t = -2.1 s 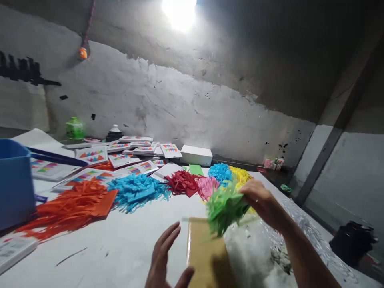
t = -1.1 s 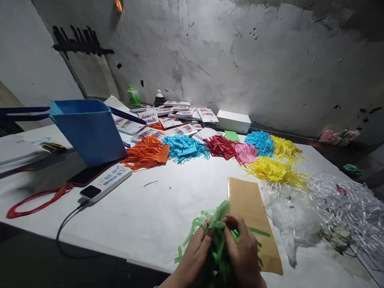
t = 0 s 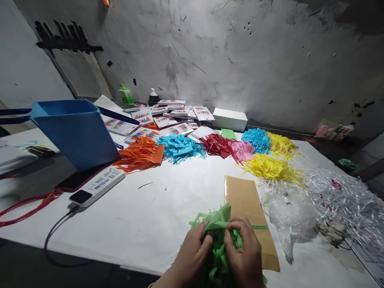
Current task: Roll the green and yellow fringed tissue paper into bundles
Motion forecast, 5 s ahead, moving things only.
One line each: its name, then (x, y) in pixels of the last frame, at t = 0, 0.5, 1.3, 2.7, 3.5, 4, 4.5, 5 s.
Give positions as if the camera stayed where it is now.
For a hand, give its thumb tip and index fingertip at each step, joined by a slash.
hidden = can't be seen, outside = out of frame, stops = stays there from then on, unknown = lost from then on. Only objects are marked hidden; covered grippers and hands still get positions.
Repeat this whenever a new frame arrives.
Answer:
stack of green fringed tissue paper: (218, 236) (222, 237) (222, 223) (229, 167) (210, 156) (225, 140) (314, 157) (304, 169)
green fringed tissue sheet: hidden hidden hidden (285, 205) (299, 219) (295, 223) (290, 229) (284, 237)
left hand: (212, 231)/(221, 234) (208, 225)/(217, 209) (212, 216)/(211, 226) (221, 146)/(216, 143) (192, 135)/(188, 134) (241, 114)/(241, 118) (326, 148)/(322, 144) (271, 218)/(282, 224)
right hand: (227, 230)/(227, 231) (236, 217)/(227, 217) (284, 208)/(274, 201) (302, 220)/(295, 213) (326, 233)/(315, 230) unknown

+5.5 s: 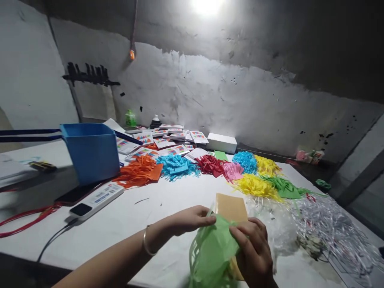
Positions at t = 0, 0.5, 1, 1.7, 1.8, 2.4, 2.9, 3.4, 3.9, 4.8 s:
green fringed tissue sheet: (214, 250) (207, 257) (219, 252) (200, 245) (197, 250) (202, 252) (199, 251) (201, 252) (205, 250) (200, 255)
left hand: (217, 219)/(217, 220) (198, 213)/(201, 210) (214, 228)/(226, 245) unknown
right hand: (242, 238)/(232, 232) (244, 243)/(233, 236) (240, 239)/(231, 231) (220, 260)/(210, 248) (211, 265)/(202, 251) (211, 278)/(204, 270) (212, 275)/(205, 270) (213, 273)/(206, 265) (218, 241)/(217, 244) (216, 265)/(207, 260)

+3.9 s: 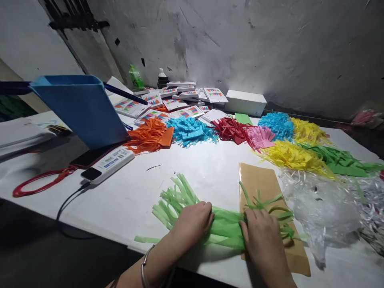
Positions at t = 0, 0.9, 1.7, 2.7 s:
green fringed tissue sheet: (226, 224) (220, 233) (217, 233) (218, 238)
left hand: (210, 214)/(208, 218) (208, 236)/(210, 239) (208, 226)/(212, 234) (213, 232)/(212, 239)
right hand: (242, 218)/(241, 220) (241, 249)/(229, 239) (226, 237)/(221, 239) (225, 238)/(222, 241)

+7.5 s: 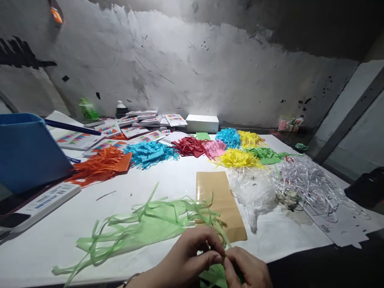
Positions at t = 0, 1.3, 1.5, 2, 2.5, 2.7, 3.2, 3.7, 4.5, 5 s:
green fringed tissue sheet: (218, 270) (98, 238) (77, 222) stops
green fringed tissue sheet: (150, 229) (150, 229) (165, 222) (173, 233) (173, 244) (169, 244) (166, 243) (164, 246) (162, 255) (160, 250)
left hand: (225, 258)/(223, 261) (88, 183)/(95, 188) (146, 229)/(157, 222) (151, 242)/(158, 218) (152, 263)/(157, 271) (153, 243)/(157, 253) (149, 243)/(154, 250) (149, 238)/(152, 245) (138, 280)/(142, 277) (143, 247)/(144, 254)

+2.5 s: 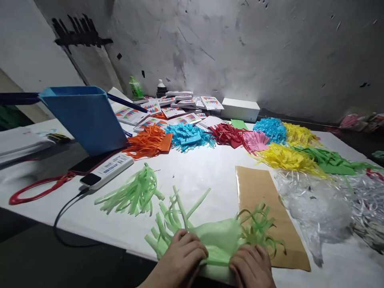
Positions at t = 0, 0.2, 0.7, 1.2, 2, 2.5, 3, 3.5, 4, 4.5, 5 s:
green fringed tissue sheet: (218, 242) (216, 241) (211, 238) (211, 243) (209, 252) (206, 244) (206, 243) (209, 255) (208, 247) (210, 264) (210, 267)
left hand: (200, 256)/(204, 266) (199, 234)/(202, 244) (193, 231)/(197, 239) (195, 227)/(198, 235) (188, 269)/(194, 271) (189, 234)/(190, 241) (187, 234)/(190, 238) (194, 258)/(195, 270) (191, 236)/(196, 242) (193, 261)/(196, 272) (192, 260)/(192, 270)

